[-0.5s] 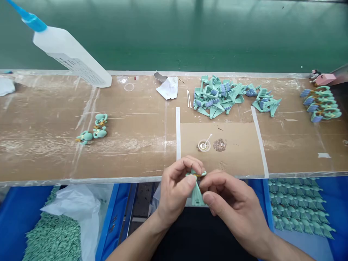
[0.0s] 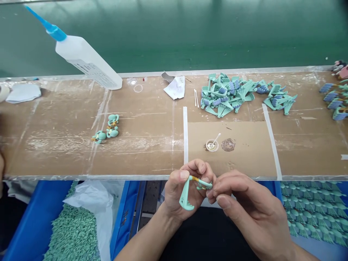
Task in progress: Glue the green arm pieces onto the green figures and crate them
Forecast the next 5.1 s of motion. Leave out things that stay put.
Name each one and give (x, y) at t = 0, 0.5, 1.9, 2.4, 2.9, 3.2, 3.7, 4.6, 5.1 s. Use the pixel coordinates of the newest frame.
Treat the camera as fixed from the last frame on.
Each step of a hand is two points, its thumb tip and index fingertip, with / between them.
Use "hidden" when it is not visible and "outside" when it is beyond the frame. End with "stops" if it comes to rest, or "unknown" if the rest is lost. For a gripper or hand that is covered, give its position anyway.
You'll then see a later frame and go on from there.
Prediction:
green figure with arm piece attached: (194, 185) (223, 184) hidden outside stops
green figure with yellow body: (113, 120) (113, 120) (113, 120) (147, 127) (163, 130) (176, 134) (197, 167) (202, 166) (203, 168)
green figure with yellow body: (112, 132) (112, 132) (98, 134) (140, 135) (143, 135) stops
green figure with yellow body: (99, 137) hidden hidden hidden (126, 137) (131, 137) stops
white cotton swab: (215, 139) (215, 139) (215, 139) (215, 139) (214, 144) (217, 143) (216, 148) (227, 156) (226, 160)
left hand: (190, 174)/(198, 178) (209, 173)/(212, 148) (101, 137)/(91, 128) (147, 131)/(148, 122) (162, 130)/(167, 130) (176, 136)/(181, 132) (197, 164)/(204, 166) (211, 168)/(212, 165) (213, 170)/(213, 164)
right hand: (218, 197)/(214, 201) (220, 183)/(220, 181) unknown

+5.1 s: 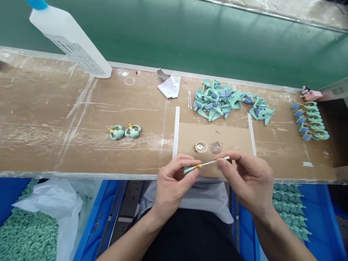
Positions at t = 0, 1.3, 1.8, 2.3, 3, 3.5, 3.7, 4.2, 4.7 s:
green figure with yellow body: (191, 169) (198, 170) (197, 171) (195, 171) (197, 172) (196, 169) (195, 167) (193, 163) (194, 162)
white cotton swab: (214, 162) (220, 164) (219, 166) (221, 167) (221, 167) (219, 147) (211, 145) (204, 141) (204, 141)
left hand: (202, 171)/(202, 166) (206, 172)/(207, 172) (205, 172)/(206, 171) (203, 171)/(205, 169) (205, 173)/(208, 171) (203, 171)/(204, 169) (200, 168)/(201, 167) (197, 164)/(198, 163) (198, 164)/(198, 163)
right hand: (219, 160)/(217, 167) (223, 162)/(222, 170) (222, 164)/(221, 174) (225, 165)/(222, 173) (223, 167)/(222, 175) (224, 144)/(222, 150) (214, 143)/(214, 149) (258, 124)/(255, 126) (265, 115)/(261, 107)

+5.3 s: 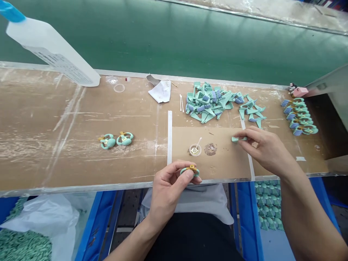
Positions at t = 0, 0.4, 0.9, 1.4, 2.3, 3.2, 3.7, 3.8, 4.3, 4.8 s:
green figure with yellow body: (190, 171) (190, 173) (190, 174) (192, 181) (192, 176) (184, 191) (184, 205) (184, 206) (183, 204) (181, 203)
green arm piece: (238, 139) (223, 135) (204, 181) (203, 189) (204, 200) (189, 204) (188, 216) (189, 216) (187, 215) (184, 212)
left hand: (194, 171)/(195, 170) (192, 168)/(195, 168) (196, 173)/(198, 170) (192, 180)/(199, 175) (193, 189)/(204, 186) (198, 209)/(194, 197) (198, 224)/(200, 201) (197, 221)/(201, 200) (196, 221)/(200, 199) (192, 214)/(198, 196)
right hand: (240, 141)/(235, 140) (222, 137)/(223, 136) (204, 175)/(204, 181) (202, 179)/(205, 189) (203, 190)/(207, 198) (188, 215)/(194, 218) (189, 224)/(190, 227) (189, 224)/(189, 226) (189, 219)/(189, 222) (187, 216)/(186, 217)

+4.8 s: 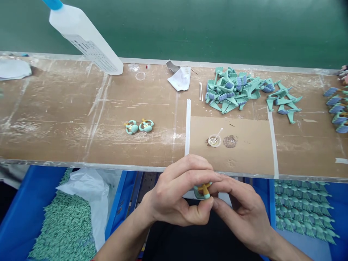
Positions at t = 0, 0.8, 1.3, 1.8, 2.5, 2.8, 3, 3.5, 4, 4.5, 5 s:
green figure with yellow body: (203, 188) (190, 166) (196, 170) (205, 184) (208, 194) (210, 198) (209, 198) (207, 171) (208, 170) (210, 174) (210, 173)
green arm piece: (206, 196) (172, 180) (180, 187) (208, 202) (208, 204) (211, 203) (210, 203) (202, 189) (197, 184) stops
left hand: (214, 199)/(224, 183) (178, 158)/(192, 153) (184, 166)/(198, 156) (212, 207)/(209, 159) (216, 210)/(228, 171) (217, 210)/(236, 171) (212, 202)/(238, 170) (215, 199)/(209, 149) (215, 207)/(207, 154) (213, 205)/(214, 159) (214, 207)/(213, 159)
right hand: (207, 201)/(207, 201) (219, 198)/(215, 197) (219, 197)/(216, 197) (220, 183)/(211, 184) (219, 184)/(210, 183) (214, 190)/(210, 178) (214, 190)/(210, 178) (216, 176)/(220, 176) (214, 178)/(221, 179) (212, 182)/(217, 163) (212, 183)/(211, 163)

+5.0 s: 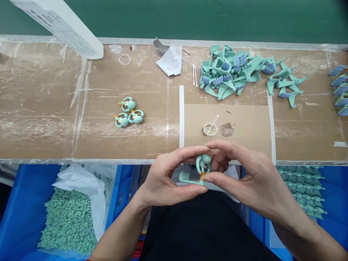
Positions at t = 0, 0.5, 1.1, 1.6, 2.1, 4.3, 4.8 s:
green figure with yellow body: (203, 164) (204, 163) (208, 162) (205, 164) (204, 168) outside outside
green arm piece: (189, 178) (190, 178) (193, 178) (191, 178) (190, 184) outside (347, 120)
left hand: (208, 199)/(206, 150) (209, 196)/(207, 149) (212, 199)/(208, 149) (202, 196)/(204, 148) (199, 209)/(205, 154) unknown
right hand: (205, 174)/(204, 153) (205, 174)/(205, 152) (209, 172)/(206, 150) (212, 171)/(204, 170) (216, 187)/(199, 176) outside outside

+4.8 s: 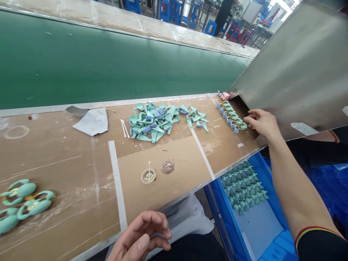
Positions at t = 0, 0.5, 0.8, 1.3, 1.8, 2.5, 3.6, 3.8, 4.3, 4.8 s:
green figure with yellow body: (36, 205) (36, 205) (44, 207) (75, 210) (93, 222) (122, 216) (134, 217) (133, 218) (137, 215) (138, 218)
green figure with yellow body: (7, 220) outside outside (4, 230) stops
white cotton swab: (150, 170) (150, 170) (149, 174) (151, 182) (153, 182) (150, 186) (150, 202) (150, 200) (155, 197) (154, 200)
right hand: (246, 119)/(248, 114) (185, 162)/(185, 159) (153, 171)/(154, 164) (152, 182)/(152, 189) (156, 179)/(155, 186) (156, 186)/(151, 192) (151, 198)/(156, 209) (152, 197)/(152, 208) (159, 194)/(158, 202) (157, 196)/(156, 206)

